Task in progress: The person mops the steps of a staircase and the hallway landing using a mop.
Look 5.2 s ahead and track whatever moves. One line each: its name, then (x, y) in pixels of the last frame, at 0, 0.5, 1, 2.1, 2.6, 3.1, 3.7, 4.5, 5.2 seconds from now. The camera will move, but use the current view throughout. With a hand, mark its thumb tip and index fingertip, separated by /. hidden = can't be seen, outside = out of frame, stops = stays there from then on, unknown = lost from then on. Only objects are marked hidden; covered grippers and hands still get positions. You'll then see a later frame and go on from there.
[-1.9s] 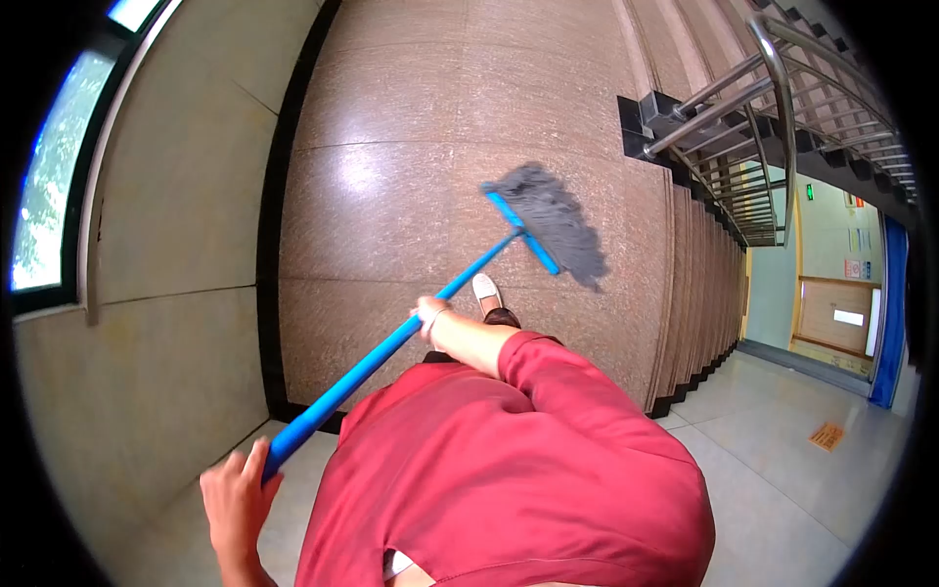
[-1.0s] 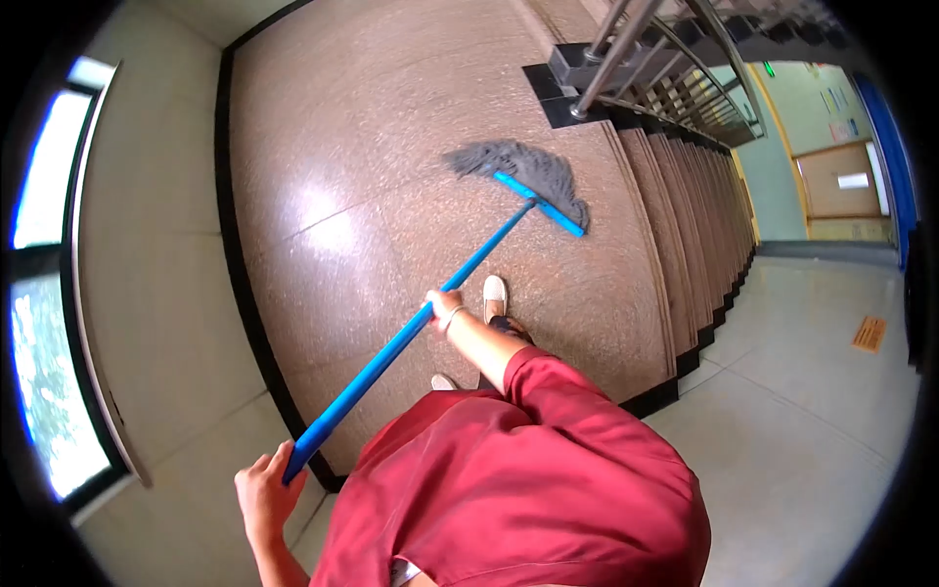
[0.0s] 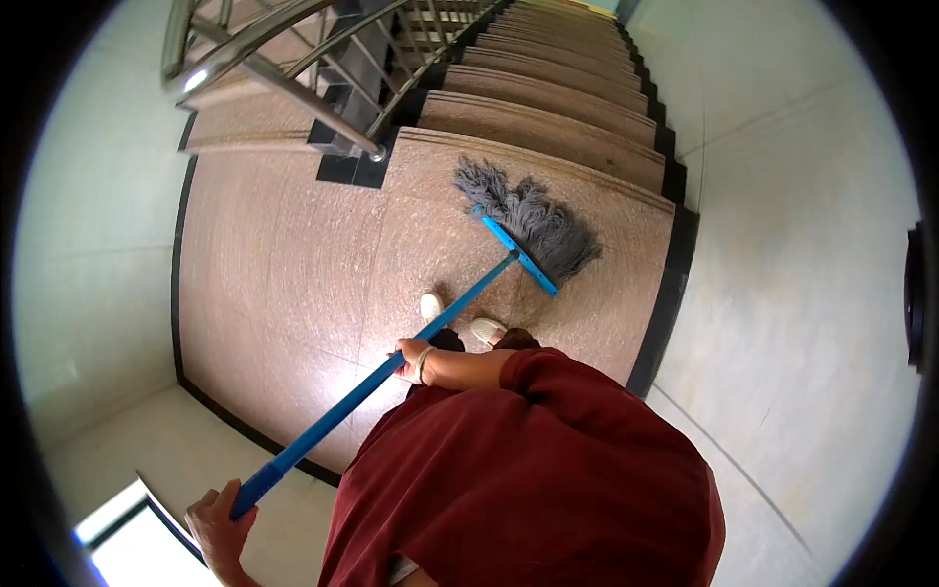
blue-handled mop with gray strings: (428, 332) (467, 274) (444, 304) (654, 186) (671, 208) (576, 302) (523, 307) (581, 478) (508, 446)
left hand: (253, 516)/(234, 486) (302, 382)/(296, 351) (235, 284)/(241, 255) (519, 166)/(524, 127) (490, 111)/(514, 77) (366, 193)/(387, 162) (270, 237)/(270, 218) (555, 478)/(580, 469) (411, 440)/(428, 434)
right hand: (394, 347)/(393, 347) (480, 261)/(481, 265) (460, 296)/(457, 298) (593, 197)/(594, 197) (624, 188)/(613, 189) (540, 266)/(538, 268) (495, 265)/(485, 266) (573, 445)/(570, 444) (518, 411)/(514, 410)

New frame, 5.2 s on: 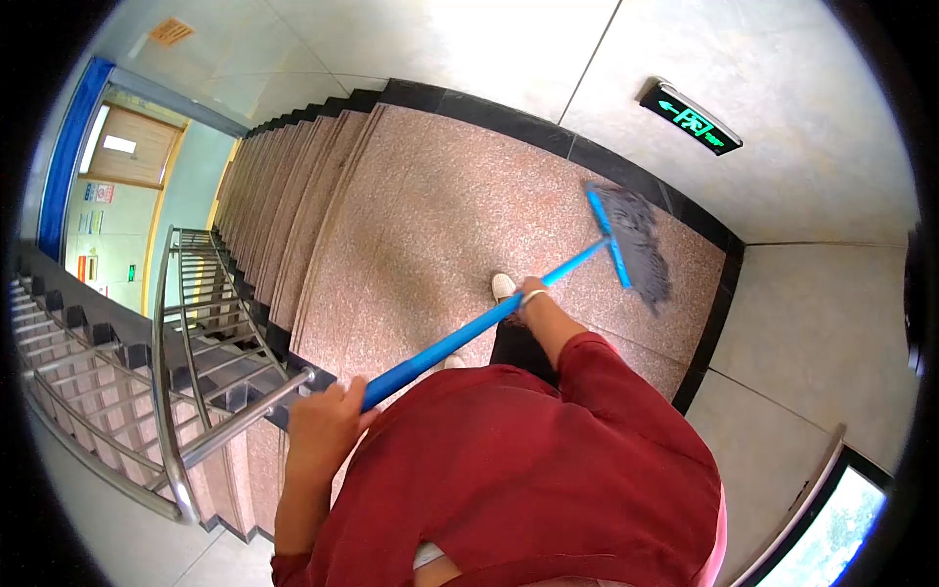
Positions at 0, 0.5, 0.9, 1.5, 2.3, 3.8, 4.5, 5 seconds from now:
blue-handled mop with gray strings: (516, 301) (361, 384) (418, 390) (676, 340) (701, 371) (588, 469) (652, 531) (560, 533)
left hand: (373, 413)/(357, 394) (289, 580)/(272, 571) (305, 576)/(287, 560) (588, 467)/(596, 445) (661, 454)/(675, 432) outside outside/(645, 580) outside
right hand: (525, 280)/(524, 284) (348, 383)/(352, 387) (382, 382)/(383, 388) (630, 317)/(625, 320) (676, 346)/(677, 348) (537, 434)/(537, 433) (629, 495)/(627, 494) (546, 477)/(540, 474)

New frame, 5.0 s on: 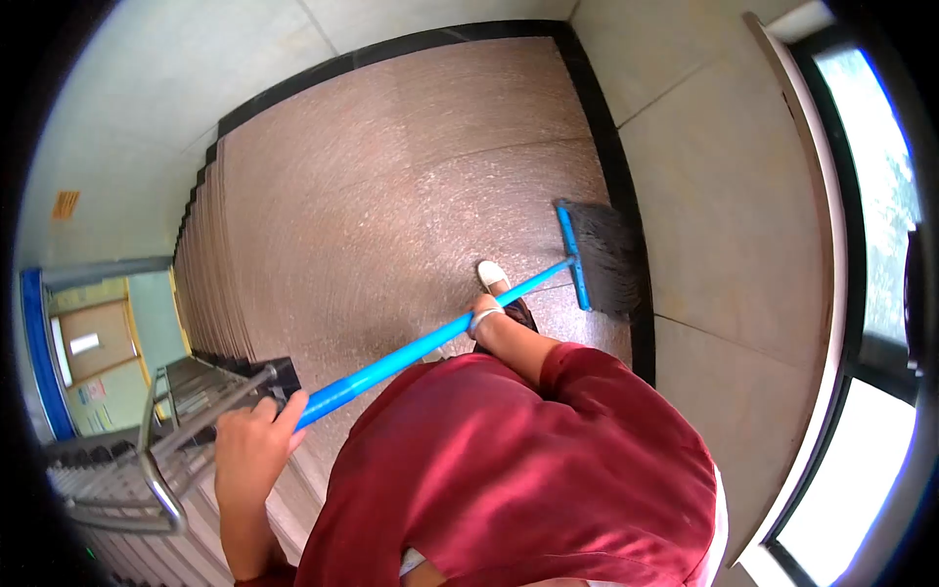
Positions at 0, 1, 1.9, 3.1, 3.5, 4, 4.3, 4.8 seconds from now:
blue-handled mop with gray strings: (472, 317) (395, 361) (547, 425) (385, 452) (453, 382) (506, 449) (561, 513) (606, 553)
left hand: (300, 433)/(297, 401) (337, 581)/(311, 563) (427, 515)/(440, 500) outside (420, 541)/(397, 530) (522, 569)/(502, 567) outside outside
right hand: (476, 299)/(467, 300) (376, 362)/(380, 368) (543, 389)/(542, 391) (367, 458)/(373, 461) (457, 346)/(460, 347) (502, 381)/(506, 381) (542, 460)/(545, 461) (625, 535)/(625, 531)

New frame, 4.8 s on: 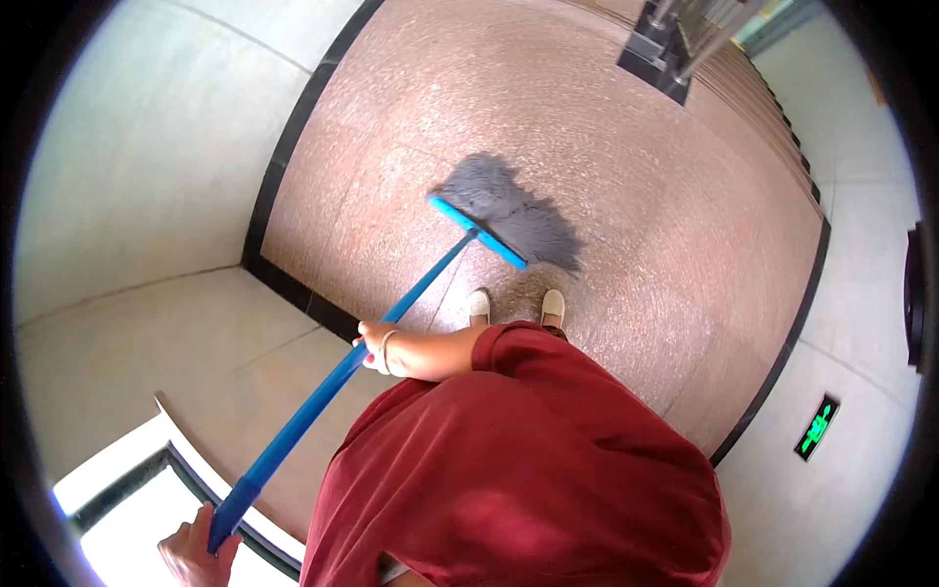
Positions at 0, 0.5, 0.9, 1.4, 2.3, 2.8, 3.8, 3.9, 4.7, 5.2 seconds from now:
blue-handled mop with gray strings: (395, 314) (424, 310) (595, 257) (671, 223) (785, 141) (833, 148) (857, 133) (858, 136) (865, 139) (866, 137)
left hand: (229, 533)/(208, 507) (231, 530)/(209, 500) (407, 426)/(352, 392) (551, 288)/(547, 272) (767, 94)/(759, 98) (846, 114)/(841, 115) (861, 96)/(859, 94) unknown
right hand: (360, 328)/(364, 329) (383, 335)/(385, 335) (533, 254)/(528, 256) (620, 221)/(620, 224) (748, 136)/(746, 137) (799, 140)/(798, 141) (840, 135)/(838, 137) (839, 142)/(838, 142) (845, 143)/(847, 145) (845, 145)/(848, 148)

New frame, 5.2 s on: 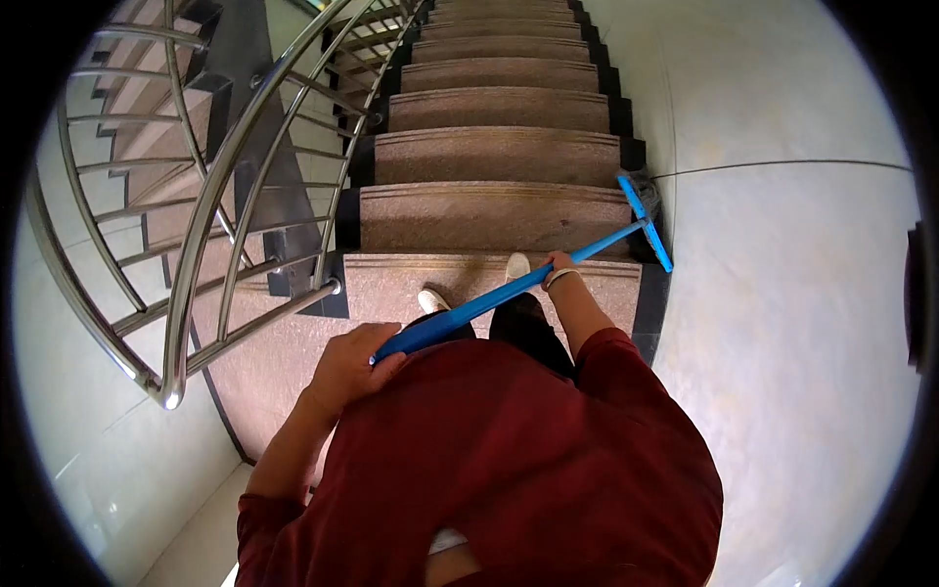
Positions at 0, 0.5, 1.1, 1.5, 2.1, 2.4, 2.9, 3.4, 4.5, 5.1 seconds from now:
blue-handled mop with gray strings: (540, 274) (390, 274) (239, 291) (320, 277) (376, 306) (349, 335) (332, 325) (387, 306) (420, 347) (357, 299)
left hand: (399, 354)/(397, 330) (231, 428)/(237, 407) (175, 468)/(175, 448) (195, 452)/(199, 444) (126, 327)/(149, 348) (145, 294)/(159, 308) (139, 310)/(150, 321) (147, 253)/(166, 260) (246, 324)/(257, 320) (173, 250)/(181, 239)
right hand: (547, 256)/(553, 261) (436, 248)/(442, 255) (288, 265)/(291, 274) (383, 243)/(384, 253) (481, 257)/(484, 271) (447, 269)/(446, 279) (429, 287)/(424, 293) (450, 278)/(449, 286) (471, 321)/(464, 325) (395, 275)/(393, 280)

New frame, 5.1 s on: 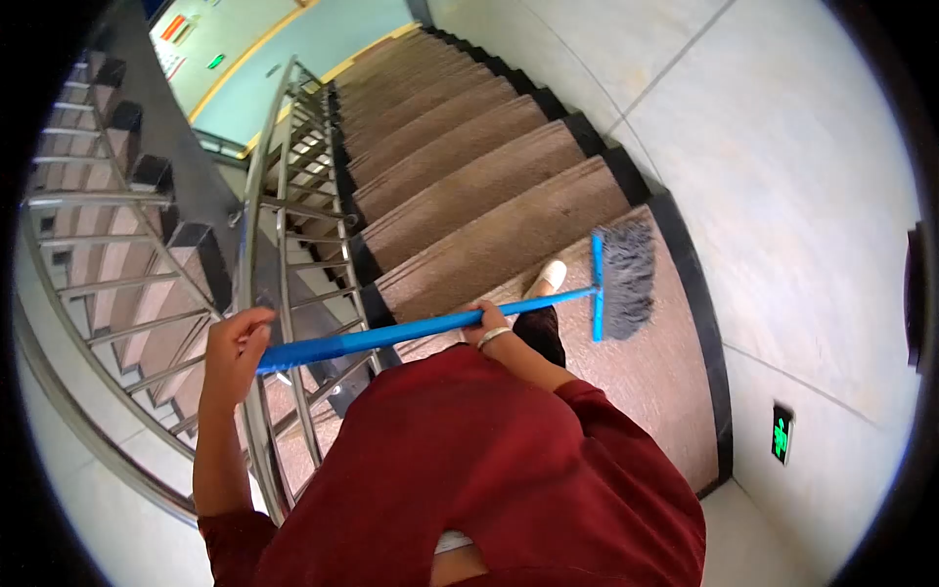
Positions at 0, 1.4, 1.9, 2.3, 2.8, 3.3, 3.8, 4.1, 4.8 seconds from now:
blue-handled mop with gray strings: (472, 317) (601, 317) (514, 350) (637, 308) (724, 374) (690, 334) (656, 282) (686, 328) (721, 441)
left hand: (263, 330)/(269, 317) (510, 300)/(509, 284) (342, 388)/(340, 366) (581, 236)/(579, 224) (740, 350)/(738, 338) (698, 297)/(709, 280) (594, 125)/(631, 105) (695, 236)/(711, 224) (732, 428)/(738, 420)
right hand: (477, 302)/(477, 307) (608, 307)/(605, 311) (519, 323)/(521, 327) (608, 293)/(605, 296) (702, 376)/(701, 378) (657, 326)/(654, 327) (608, 251)/(601, 249) (650, 304)/(646, 301) (705, 433)/(702, 433)

